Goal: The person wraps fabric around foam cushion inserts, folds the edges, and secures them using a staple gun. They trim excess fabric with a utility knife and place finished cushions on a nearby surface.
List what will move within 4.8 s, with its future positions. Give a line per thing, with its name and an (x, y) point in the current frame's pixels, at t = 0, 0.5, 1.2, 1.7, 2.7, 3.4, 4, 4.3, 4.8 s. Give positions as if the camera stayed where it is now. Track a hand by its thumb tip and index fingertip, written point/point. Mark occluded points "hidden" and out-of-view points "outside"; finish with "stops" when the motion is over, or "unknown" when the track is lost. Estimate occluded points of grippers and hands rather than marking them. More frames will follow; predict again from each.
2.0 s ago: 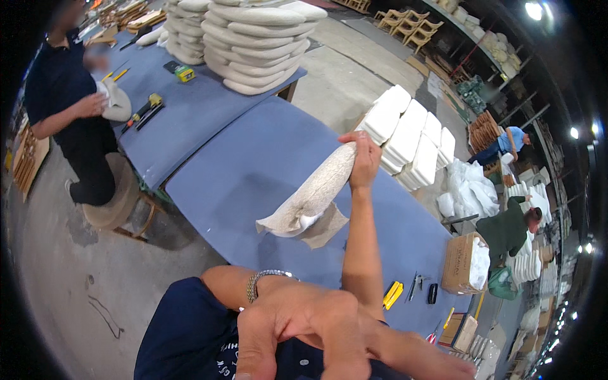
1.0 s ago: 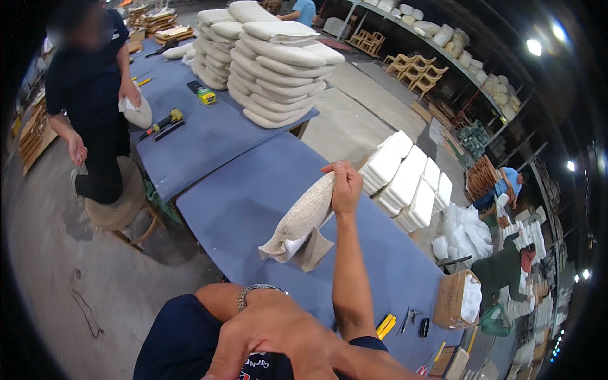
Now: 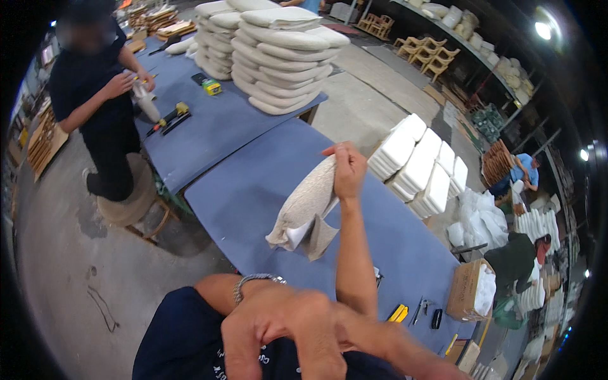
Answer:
beige fabric-covered cushion: (306, 202) (293, 224) (241, 252) (342, 230) (255, 210) (303, 240) (319, 225) (316, 218) (305, 218)
left hand: outside (283, 209)/(274, 159) (188, 280)/(174, 259) (262, 252)/(260, 214) (242, 180)/(263, 189) (356, 187)/(352, 201) (347, 194)/(347, 203) (344, 188)/(349, 196) (339, 186)/(343, 189)
right hand: (340, 145)/(329, 152) (292, 162)/(283, 161) (322, 211)/(300, 216) (420, 192)/(405, 195) (286, 192)/(286, 192) (351, 213)/(340, 214) (344, 199)/(342, 204) (330, 202)/(333, 208) (344, 194)/(329, 198)

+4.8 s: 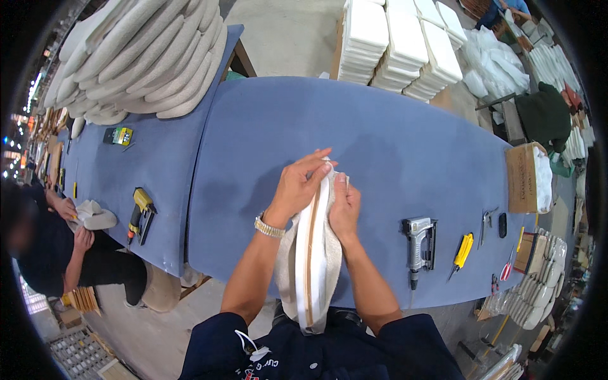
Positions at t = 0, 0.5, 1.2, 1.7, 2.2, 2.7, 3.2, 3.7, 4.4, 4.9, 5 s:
beige fabric-covered cushion: (311, 245) (344, 254) (333, 235) (321, 235) (326, 232) (341, 227) (346, 221) (347, 222) (338, 212) (335, 206) (332, 206)
silver pneumatic staple gun: (419, 243) (419, 243) (419, 243) (419, 243) (419, 243) (419, 243) (419, 233) (392, 215) (381, 216) (390, 205) (395, 203)
left hand: (327, 167)/(334, 162) (362, 177)/(367, 181) (340, 187)/(348, 194) (348, 167)/(353, 181) (360, 170)/(366, 182) (369, 189)/(379, 175) (362, 195)/(372, 172) (361, 196)/(374, 170) (361, 193)/(374, 168) (358, 175)/(373, 155) (358, 171)/(371, 150)
right hand: (339, 175)/(324, 188) (371, 185)/(360, 185) (333, 223)/(344, 218) (346, 189)/(351, 203) (337, 219)/(346, 217) (356, 227)/(363, 221) (413, 245)/(434, 222) (385, 235)/(387, 187) (375, 235)/(375, 184) (380, 217)/(377, 175) (381, 213)/(380, 173)

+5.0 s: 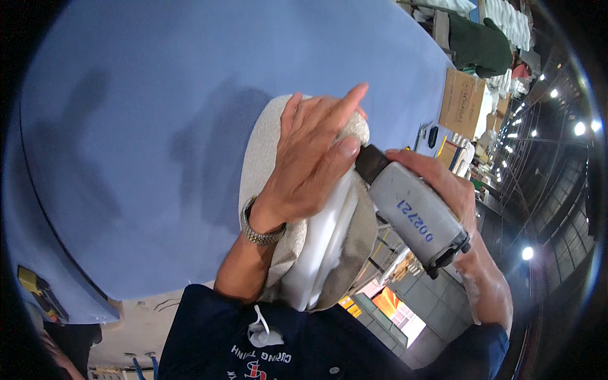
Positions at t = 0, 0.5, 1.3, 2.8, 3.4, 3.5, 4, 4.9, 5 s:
beige fabric-covered cushion: (304, 214) (281, 248) (400, 358) (212, 339) (235, 282) (239, 265) (236, 247) (250, 260) (250, 256)
silver pneumatic staple gun: (413, 209) (390, 192) (364, 176) stops
left hand: (349, 145)/(358, 87) (329, 98)/(314, 67) (396, 352)/outside (215, 360)/(191, 363) (236, 333)/(217, 331) (235, 325)/(221, 311) (184, 246)/(168, 231) (238, 179)/(217, 185) (238, 176)/(215, 185)
right hand: (392, 222)/(391, 154) (376, 202)/(391, 163) (489, 365)/(479, 368) (232, 305)/(224, 290) (354, 188)/(335, 181) (348, 172)/(334, 163) (333, 197)/(316, 195) (306, 225)/(297, 223) (298, 233)/(293, 226)

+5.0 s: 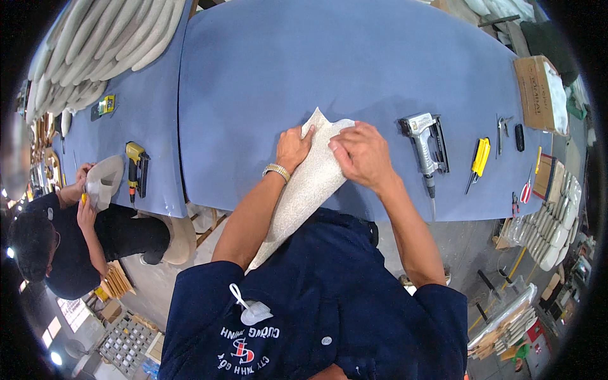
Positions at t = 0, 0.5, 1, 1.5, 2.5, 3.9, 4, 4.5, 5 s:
beige fabric-covered cushion: (306, 185) (299, 178) (306, 178) (301, 191) (309, 155) (325, 130) (323, 127) (327, 129) (267, 239)
left hand: (315, 126)/(301, 137) (311, 126)/(301, 133) (328, 110)/(321, 117) (279, 182)/(273, 187) (294, 135)/(293, 137) (331, 178)/(316, 148) (328, 180)/(314, 149) (313, 170)/(310, 144) (184, 262)/(162, 192)
right hand: (335, 144)/(336, 146) (340, 135)/(335, 133) (332, 136)/(335, 141) (354, 133)/(346, 137) (275, 181)/(280, 176) (343, 182)/(356, 144) (341, 181)/(351, 143) (349, 133)/(334, 117) (188, 131)/(180, 96)

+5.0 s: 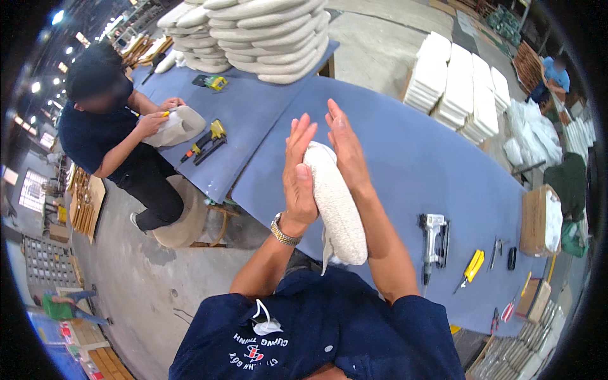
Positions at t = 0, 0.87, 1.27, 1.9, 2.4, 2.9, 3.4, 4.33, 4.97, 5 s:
beige fabric-covered cushion: (334, 204) (313, 142) (335, 127) (292, 136) (324, 220) (342, 247) (334, 252) (334, 240) stops
left hand: (301, 164)/(315, 129) (266, 85)/(285, 83) (296, 66)/(306, 66) (331, 175)/(309, 154) (310, 236)/(312, 197) (323, 267)/(327, 228) (366, 245)/(383, 208) (361, 243)/(375, 225) (361, 242)/(379, 216) (361, 243)/(378, 218)
right hand: (339, 120)/(329, 108) (330, 171)/(348, 134) (362, 146)/(372, 129) (310, 120)/(314, 121) (376, 178)/(377, 183) (380, 224)/(385, 219) (380, 230)/(384, 226) (384, 231)/(389, 228) (376, 229)/(384, 218) (376, 229)/(385, 218)

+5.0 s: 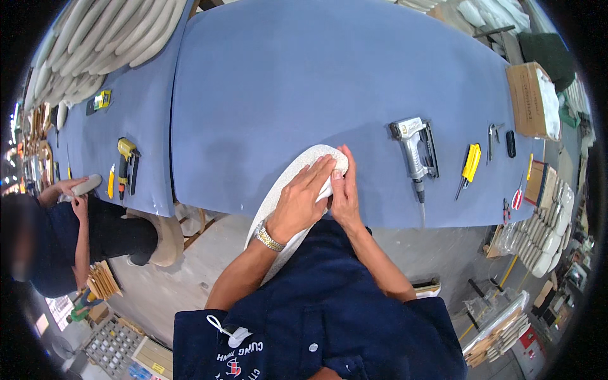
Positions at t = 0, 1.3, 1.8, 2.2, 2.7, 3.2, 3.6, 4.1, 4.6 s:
beige fabric-covered cushion: (293, 207) (294, 200) (300, 192) (301, 186) (301, 184) (296, 196) (291, 202) (303, 219) (194, 153)
silver pneumatic staple gun: (415, 146) (370, 205) (364, 207) (371, 213) (377, 220) (397, 176) (402, 166) stops
yellow utility knife: (473, 162) (473, 162) (473, 162) (473, 162) (473, 162) (473, 162) (473, 162) (475, 150) (466, 147)
left hand: (325, 195)/(334, 159) (322, 194)/(335, 163) (321, 197)/(334, 162) (326, 202)/(336, 167) (334, 203)/(343, 169) (318, 185)/(317, 148) (321, 197)/(302, 154) (362, 153)/(341, 171) (85, 205)/(79, 204)
right hand: (338, 170)/(344, 147) (358, 215)/(366, 180) (353, 215)/(361, 181) (357, 222)/(362, 184) (361, 224)/(368, 189) (388, 185)/(398, 157) (440, 165)/(451, 159) (455, 157)/(464, 154) (454, 149)/(462, 139)

